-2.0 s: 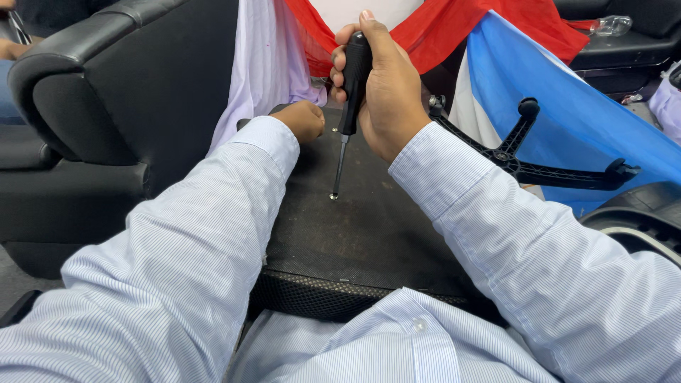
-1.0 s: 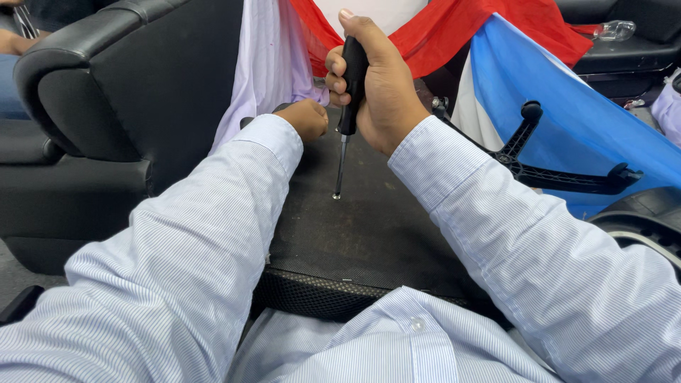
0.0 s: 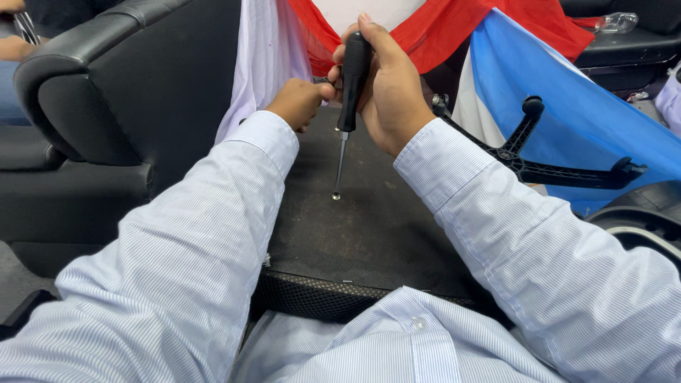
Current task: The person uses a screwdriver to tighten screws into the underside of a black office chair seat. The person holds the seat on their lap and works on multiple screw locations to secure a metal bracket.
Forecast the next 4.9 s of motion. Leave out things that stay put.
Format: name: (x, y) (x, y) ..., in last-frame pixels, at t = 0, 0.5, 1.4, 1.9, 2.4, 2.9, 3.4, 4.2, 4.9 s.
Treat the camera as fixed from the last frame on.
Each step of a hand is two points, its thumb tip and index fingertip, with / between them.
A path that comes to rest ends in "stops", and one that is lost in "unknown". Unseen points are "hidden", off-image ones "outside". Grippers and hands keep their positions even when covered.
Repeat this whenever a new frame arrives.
black-handled screwdriver: (350, 102) (359, 105) (351, 108) (352, 108) (349, 106) (331, 102) (338, 106) stops
handful of metal screws: hidden (350, 95) (360, 130) (369, 150) hidden hidden hidden (423, 173) hidden
left hand: (332, 87)/(322, 104) (321, 21)/(369, 87) (387, 66)/(370, 94) (389, 67)/(383, 91) (359, 18)/(367, 86) (327, 10)/(339, 80) (348, 20)/(362, 66) (361, 27)/(359, 51) (351, 19)/(363, 60)
right hand: (368, 18)/(345, 46) (388, 30)/(357, 48) (399, 122)/(359, 117) (396, 135)/(365, 128) (358, 137)/(374, 156) (342, 200)/(343, 194) (341, 198)/(345, 193) (417, 143)/(409, 148) (392, 132)/(402, 164)

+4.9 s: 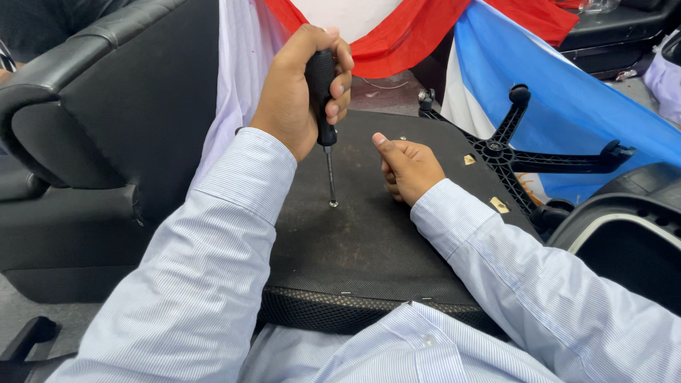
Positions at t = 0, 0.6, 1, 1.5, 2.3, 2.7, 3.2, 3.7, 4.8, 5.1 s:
black-handled screwdriver: (323, 115) (345, 122) (337, 118) (329, 118) (330, 117) (337, 111) stops
left hand: (325, 28)/(341, 68) (358, 38)/(366, 69) (346, 30)/(358, 67) (337, 30)/(340, 55) (333, 28)/(342, 53) (327, 31)/(359, 66) (336, 28)/(346, 58) (327, 33)/(345, 74) (346, 34)/(358, 70) (336, 28)/(353, 75)
right hand: (378, 134)/(391, 166) (385, 134)/(397, 169) (385, 132)/(395, 168) (389, 130)/(396, 165) (386, 131)/(395, 166) (361, 164)/(368, 169) (363, 163)/(367, 167) (365, 158)/(369, 170) stops

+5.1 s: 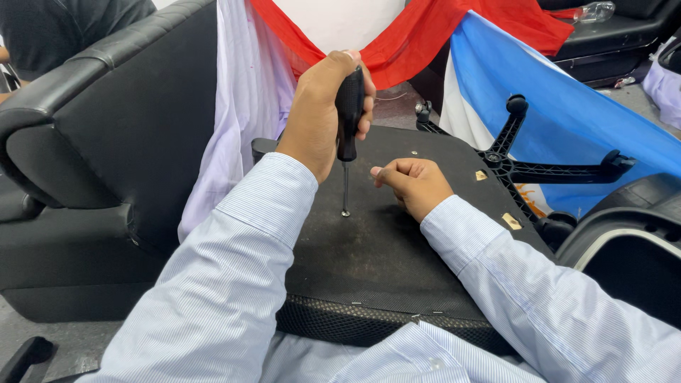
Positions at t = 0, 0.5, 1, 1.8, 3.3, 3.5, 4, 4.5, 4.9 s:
black-handled screwdriver: (347, 132) (342, 130) (342, 132) (333, 133) (337, 131) (335, 131) (331, 129) (344, 132) (351, 129)
left hand: (348, 48)/(364, 92) (343, 47)/(353, 87) (338, 52)/(358, 96) (316, 52)/(346, 95) (327, 53)/(341, 90) (328, 55)/(336, 90) (323, 54)/(335, 89) (351, 50)/(365, 85) (351, 48)/(367, 88)

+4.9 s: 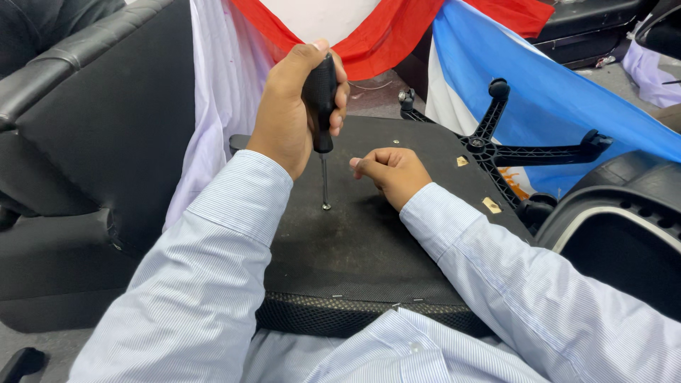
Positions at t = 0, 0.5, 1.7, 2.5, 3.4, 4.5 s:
black-handled screwdriver: (321, 122) (316, 122) (310, 123) (303, 121) (305, 124) (310, 123)
left hand: (314, 39)/(336, 80) (302, 40)/(333, 78) (292, 35)/(317, 76) (284, 33)/(311, 75) (306, 34)/(311, 76) (302, 38)/(322, 64)
right hand: (352, 162)/(358, 177) (354, 158)/(360, 173) (353, 157)/(359, 175) (423, 128)/(420, 145) (365, 163)/(388, 178) (362, 161)/(386, 178)

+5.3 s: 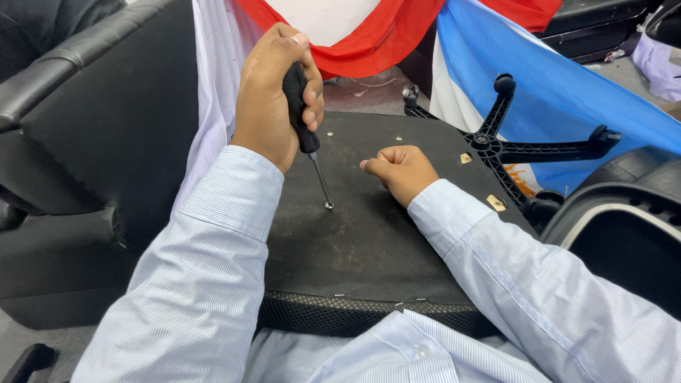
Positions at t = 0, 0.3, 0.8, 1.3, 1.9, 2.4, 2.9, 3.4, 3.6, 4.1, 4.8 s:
black-handled screwdriver: (302, 126) (297, 125) (304, 123) (311, 123) (313, 115) (311, 117) (312, 119) (318, 116) (319, 117) (318, 113) (313, 114)
left hand: (296, 35)/(302, 65) (268, 41)/(297, 75) (282, 34)/(311, 62) (299, 38)/(307, 68) (291, 36)/(331, 56) (302, 35)/(317, 57) (312, 36)/(312, 65) (305, 29)/(331, 73) (315, 34)/(327, 71) (296, 25)/(337, 79) (288, 23)/(331, 83)
right hand: (363, 163)/(390, 180) (362, 165)/(390, 179) (361, 166)/(388, 179) (361, 165)/(387, 180) (319, 187)/(326, 184) (322, 191)/(328, 190) stops

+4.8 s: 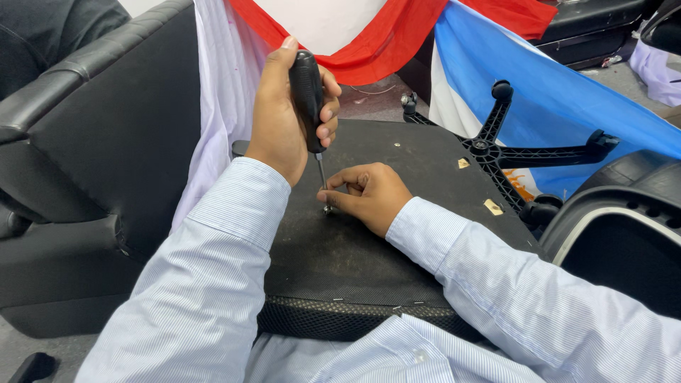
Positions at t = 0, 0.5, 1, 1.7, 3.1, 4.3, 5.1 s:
black-handled screwdriver: (312, 123) (322, 126) (326, 125) (322, 124) (314, 122) stops
left hand: (287, 36)/(329, 92) (318, 47)/(334, 88) (310, 49)/(342, 101) (309, 41)/(343, 104) (300, 42)/(331, 78) (318, 52)/(329, 85) (316, 48)/(323, 79)

